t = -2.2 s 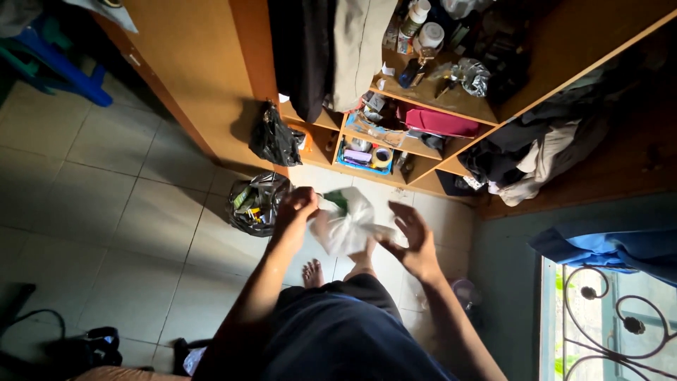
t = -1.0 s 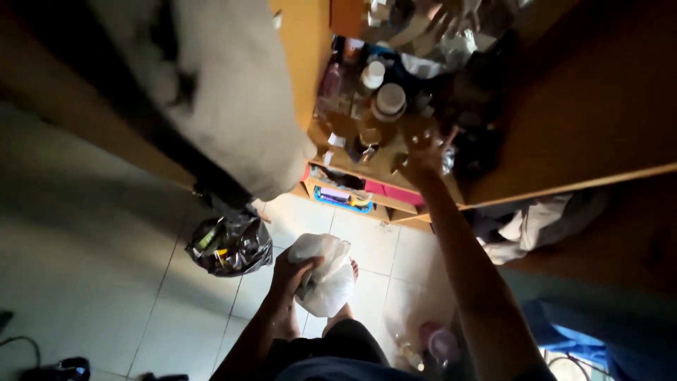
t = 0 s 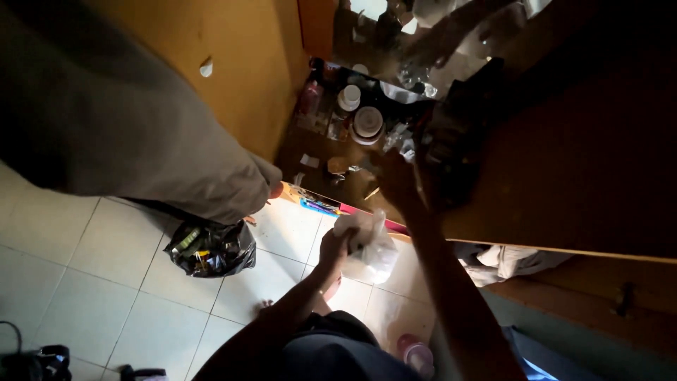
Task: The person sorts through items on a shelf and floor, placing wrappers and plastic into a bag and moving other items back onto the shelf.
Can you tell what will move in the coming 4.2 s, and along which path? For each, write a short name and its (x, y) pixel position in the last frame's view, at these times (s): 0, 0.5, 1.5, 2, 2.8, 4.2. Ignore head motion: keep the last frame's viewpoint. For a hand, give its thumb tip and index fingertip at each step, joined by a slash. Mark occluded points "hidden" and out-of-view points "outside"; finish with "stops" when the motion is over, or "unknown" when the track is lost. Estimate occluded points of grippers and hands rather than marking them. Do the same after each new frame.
white plastic bag: (368, 250) (373, 244) (378, 239) (363, 239) hidden hidden
clear plastic pouch with dark foil wrappers: (399, 141) (397, 142) (392, 169) (411, 272) (382, 287) (383, 259)
left hand: (361, 227)/(352, 236) (362, 223)/(354, 228) (369, 219)/(355, 224) (356, 246)/(347, 237) (341, 187)/(342, 178) (356, 289)/(361, 269)
right hand: (395, 175)/(381, 157) (386, 165)/(386, 155) (399, 152)/(409, 152) (416, 255)/(412, 241) (374, 273)/(376, 265) (389, 267)/(393, 248)

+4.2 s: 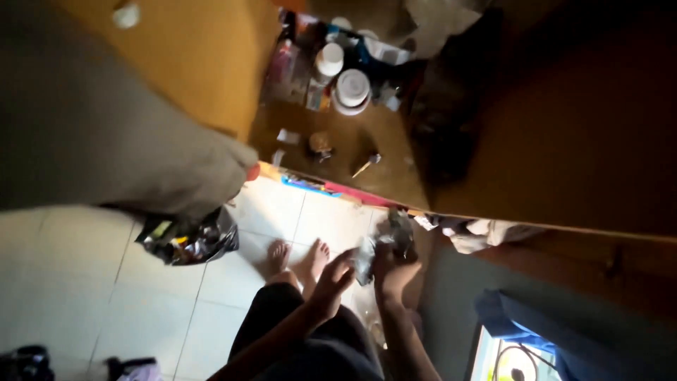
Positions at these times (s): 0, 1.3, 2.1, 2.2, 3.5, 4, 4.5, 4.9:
clear plastic pouch with dark foil wrappers: (385, 241) outside outside outside outside outside outside outside
left hand: (357, 274)/(359, 251) outside outside outside outside outside outside outside
right hand: (391, 249)/(394, 228) outside outside/(179, 376) outside/(181, 378) outside outside outside outside

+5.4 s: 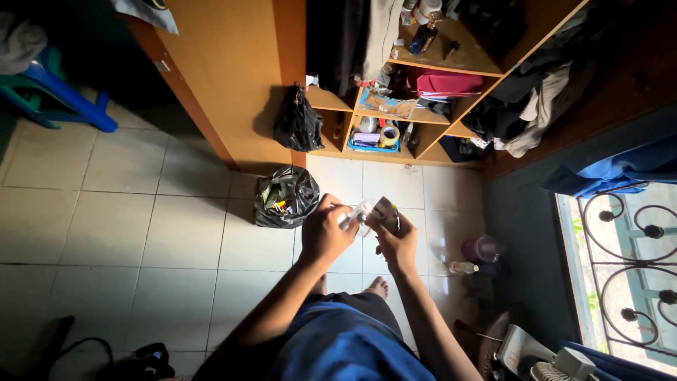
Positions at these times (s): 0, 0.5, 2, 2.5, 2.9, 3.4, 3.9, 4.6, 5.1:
clear plastic pouch with dark foil wrappers: (370, 216) (372, 217) (363, 228) (360, 214) (361, 226) (365, 232) (364, 221) (361, 233) (352, 194)
left hand: (352, 222)/(350, 217) (352, 214)/(347, 218) (364, 209)/(358, 217) (354, 199)/(349, 209) (365, 206)/(358, 210) (370, 213)/(364, 218) (362, 205)/(357, 213) (372, 209)/(364, 214) (351, 182)/(348, 188)
right hand: (367, 220)/(376, 222) (385, 220)/(388, 220) (367, 221)/(367, 220) (368, 219)/(364, 197) (363, 216)/(382, 203) (372, 223)/(376, 213) (371, 214)/(368, 206) (369, 209)/(372, 206) (339, 211)/(352, 211)

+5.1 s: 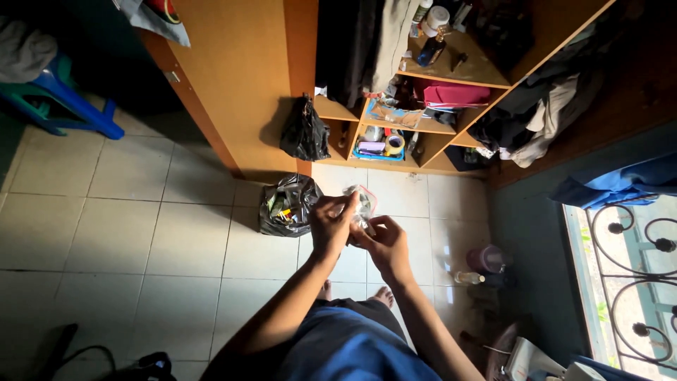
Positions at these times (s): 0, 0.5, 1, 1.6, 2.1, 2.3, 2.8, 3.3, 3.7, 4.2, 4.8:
clear plastic pouch with dark foil wrappers: (362, 207) (384, 207) (372, 223) (377, 233) (379, 232) (377, 226) (372, 219) (375, 220) (377, 206) (388, 212) (395, 196)
left hand: (361, 196)/(357, 202) (362, 206)/(359, 208) (364, 205)/(359, 208) (376, 208)/(372, 213) (383, 214)/(376, 219) (379, 213)/(372, 217) (376, 199)/(367, 209) (380, 209)/(375, 215) (376, 190)/(369, 194) (397, 202)/(391, 201) (385, 216)/(390, 215)
right hand: (349, 225)/(361, 224) (392, 226)/(398, 225) (374, 233)/(398, 204) (379, 226)/(383, 223) (383, 224)/(382, 222) (380, 221)/(378, 218) (377, 220)/(375, 208) (384, 214)/(388, 199) (369, 217)/(383, 194) (376, 223)/(383, 201) (397, 210)/(406, 210)

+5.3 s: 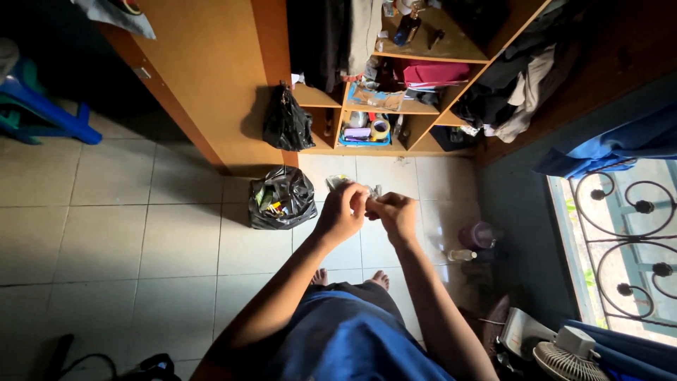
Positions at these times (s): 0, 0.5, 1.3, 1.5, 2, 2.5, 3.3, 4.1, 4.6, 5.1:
clear plastic pouch with dark foil wrappers: (369, 197) (365, 195) (370, 201) (375, 201) (375, 203) (401, 167) (457, 127) (436, 85) hidden hidden
left hand: (364, 196)/(366, 194) (366, 203)/(370, 208) (371, 207)/(374, 201) (369, 203)/(371, 198) (366, 194)/(365, 198) (396, 157)/(400, 158) (469, 139)/(475, 101) (439, 87)/(439, 75) (421, 88)/(425, 78) (391, 44)/(376, 33)
right hand: (364, 199)/(370, 202) (366, 211)/(366, 187) (378, 202)/(379, 188) (370, 206)/(373, 188) (377, 198)/(376, 193) (403, 167)/(411, 156) (455, 122)/(460, 121) (439, 91)/(440, 93) (460, 62)/(453, 66) (474, 75)/(456, 76)

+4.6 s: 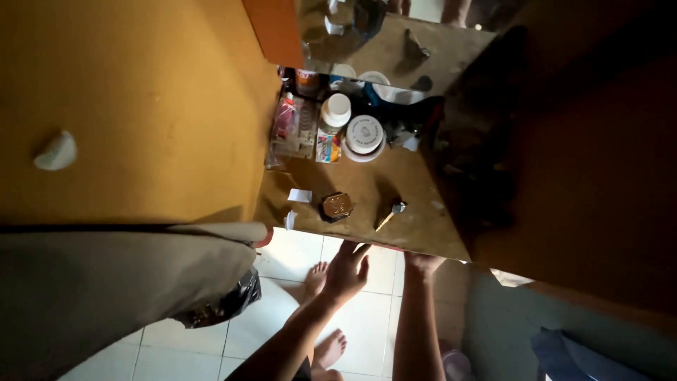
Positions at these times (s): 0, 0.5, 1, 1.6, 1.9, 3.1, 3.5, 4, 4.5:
dark perfume bottle with gold cap: (336, 206) (336, 206) (327, 211) (425, 172) (424, 153) (416, 151) stops
small wooden stick with dark tip: (391, 214) (391, 214) (391, 214) (391, 214) (391, 214) (343, 214) hidden hidden hidden
left hand: (364, 258)/(373, 245) (292, 238)/(266, 220) (296, 223)/(280, 189) (296, 197)/(289, 190) (294, 200)/(293, 195) (298, 267)/(293, 259) (277, 276)/(276, 277) (317, 307)/(304, 302) outside
right hand: (438, 222)/(427, 222) (434, 290)/(413, 267) (300, 232)/(345, 192) (399, 180)/(440, 176) (406, 161)/(437, 156) (330, 206)/(340, 207) (267, 195)/(278, 191) (313, 315)/(316, 306) outside

